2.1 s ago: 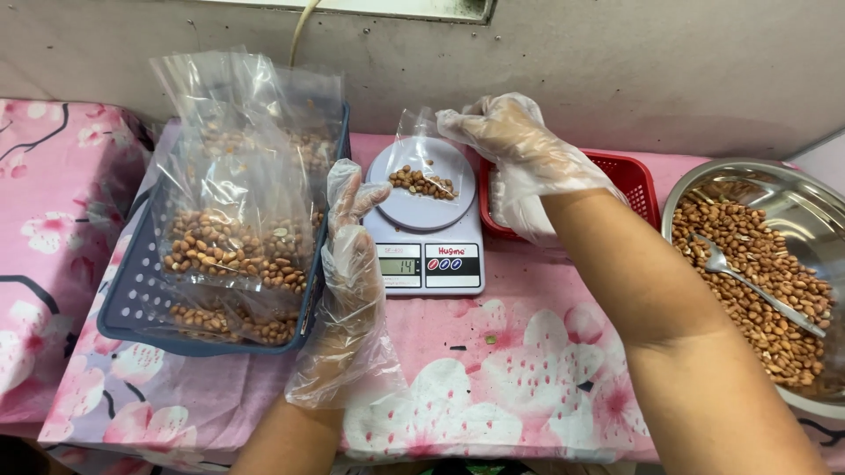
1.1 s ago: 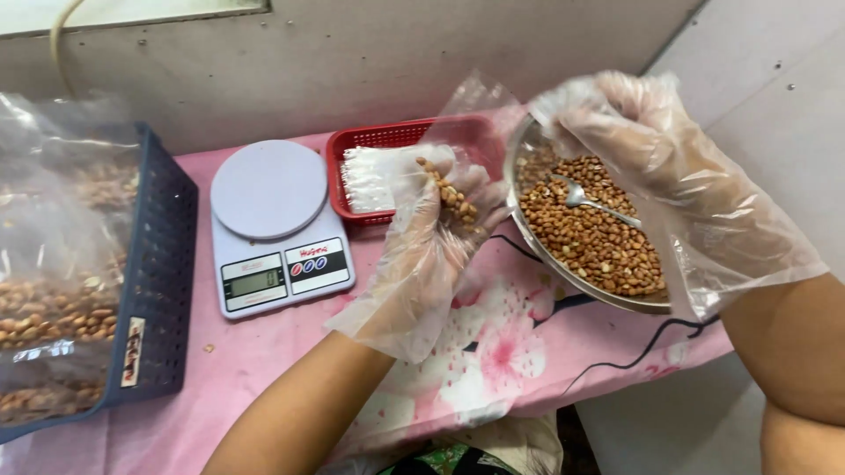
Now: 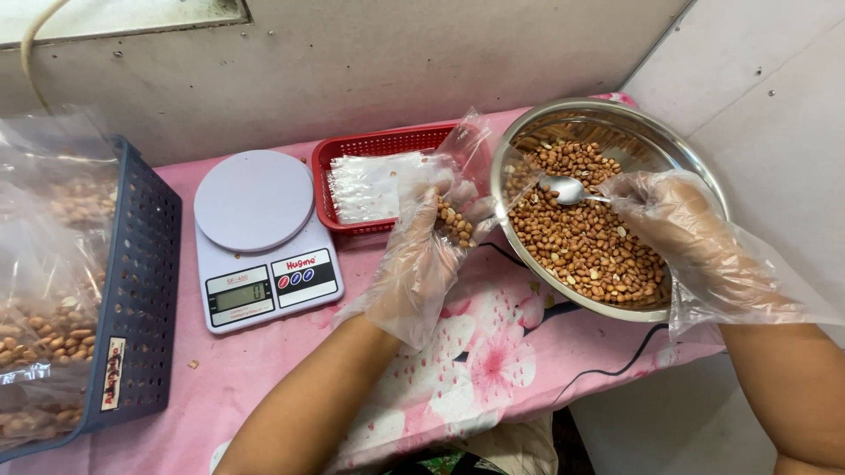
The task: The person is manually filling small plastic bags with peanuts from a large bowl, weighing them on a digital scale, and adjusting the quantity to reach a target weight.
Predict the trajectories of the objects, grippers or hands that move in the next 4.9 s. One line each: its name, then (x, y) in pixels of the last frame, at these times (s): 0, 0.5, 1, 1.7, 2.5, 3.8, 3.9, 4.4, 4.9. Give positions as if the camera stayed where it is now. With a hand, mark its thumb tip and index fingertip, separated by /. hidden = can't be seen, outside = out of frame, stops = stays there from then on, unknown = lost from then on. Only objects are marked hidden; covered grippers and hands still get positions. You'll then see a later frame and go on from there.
small clear bag of peanuts: (458, 211) (472, 221) (471, 221) (437, 203) (209, 199) (195, 205) (195, 205) (195, 205) (178, 187)
metal spoon: (594, 198) (612, 147) (548, 174) (581, 217) (511, 249) stops
left hand: (436, 185)/(445, 186) (446, 195)/(457, 185) (446, 196)/(458, 183) (426, 175)/(422, 177) (169, 271)/(184, 256) (137, 305)/(133, 229) (139, 305)/(135, 229) (158, 315)/(154, 220) (208, 294)/(114, 251)
right hand: (616, 200)/(604, 203) (653, 161)/(643, 156) (590, 167)/(595, 176) (581, 196)/(586, 205) (216, 149)/(226, 141) (278, 117)/(295, 121) (276, 121)/(299, 125) (251, 129)/(283, 141) (171, 144)/(186, 144)

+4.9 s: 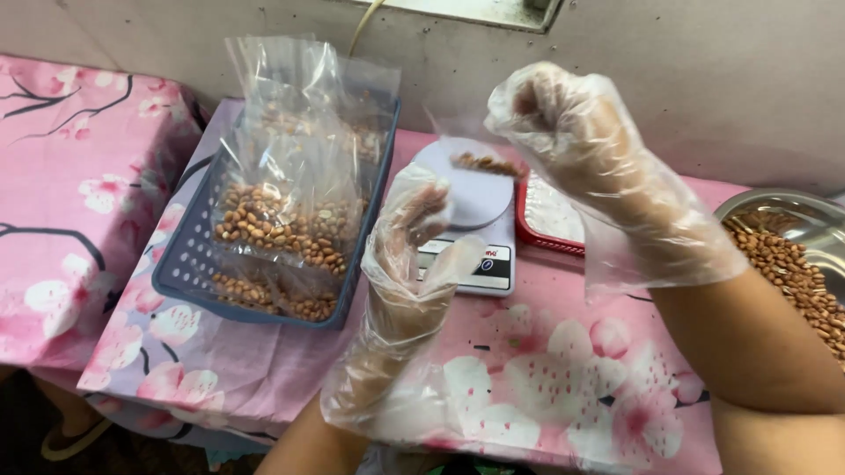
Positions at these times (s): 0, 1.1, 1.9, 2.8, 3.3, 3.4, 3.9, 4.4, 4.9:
small clear bag of peanuts: (481, 154) (300, 232) (288, 222) stops
empty clear plastic bag: hidden hidden hidden (598, 176) (630, 182) (629, 184) (655, 170) (656, 143) (642, 212)
left hand: (468, 252)/(425, 190) (253, 240)/(269, 205) (376, 298)/(348, 258) (595, 178)/(584, 151) (629, 177)/(609, 137) (619, 181)/(609, 141) (645, 203)/(599, 86) (602, 181)/(582, 75) (652, 208)/(565, 140)
right hand: (492, 119)/(513, 123) (332, 209)/(354, 219) (582, 161)/(578, 157) (620, 206)/(626, 199) (681, 157)/(644, 186) (669, 172)/(657, 188) (710, 135)/(649, 162) (692, 168)/(712, 161) (659, 139)/(700, 190)

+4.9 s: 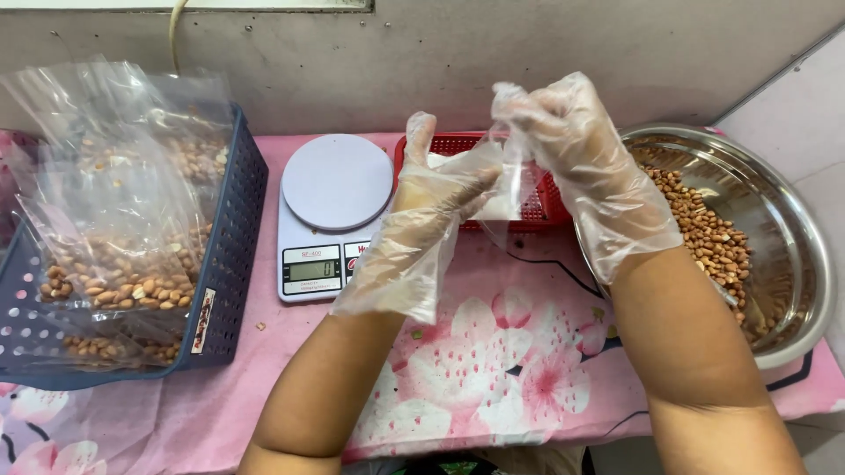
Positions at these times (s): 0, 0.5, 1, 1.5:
metal spoon: (720, 289) (720, 289) (681, 246) (731, 191)
empty clear plastic bag: (502, 178) (511, 182) (507, 187) (523, 227)
left hand: (494, 174)/(427, 117) (488, 168)/(448, 108) (485, 172)/(440, 110) (522, 210)/(486, 156)
right hand: (496, 101)/(548, 145) (580, 109)/(576, 132) (680, 266)/(694, 272) (727, 201)/(717, 202)

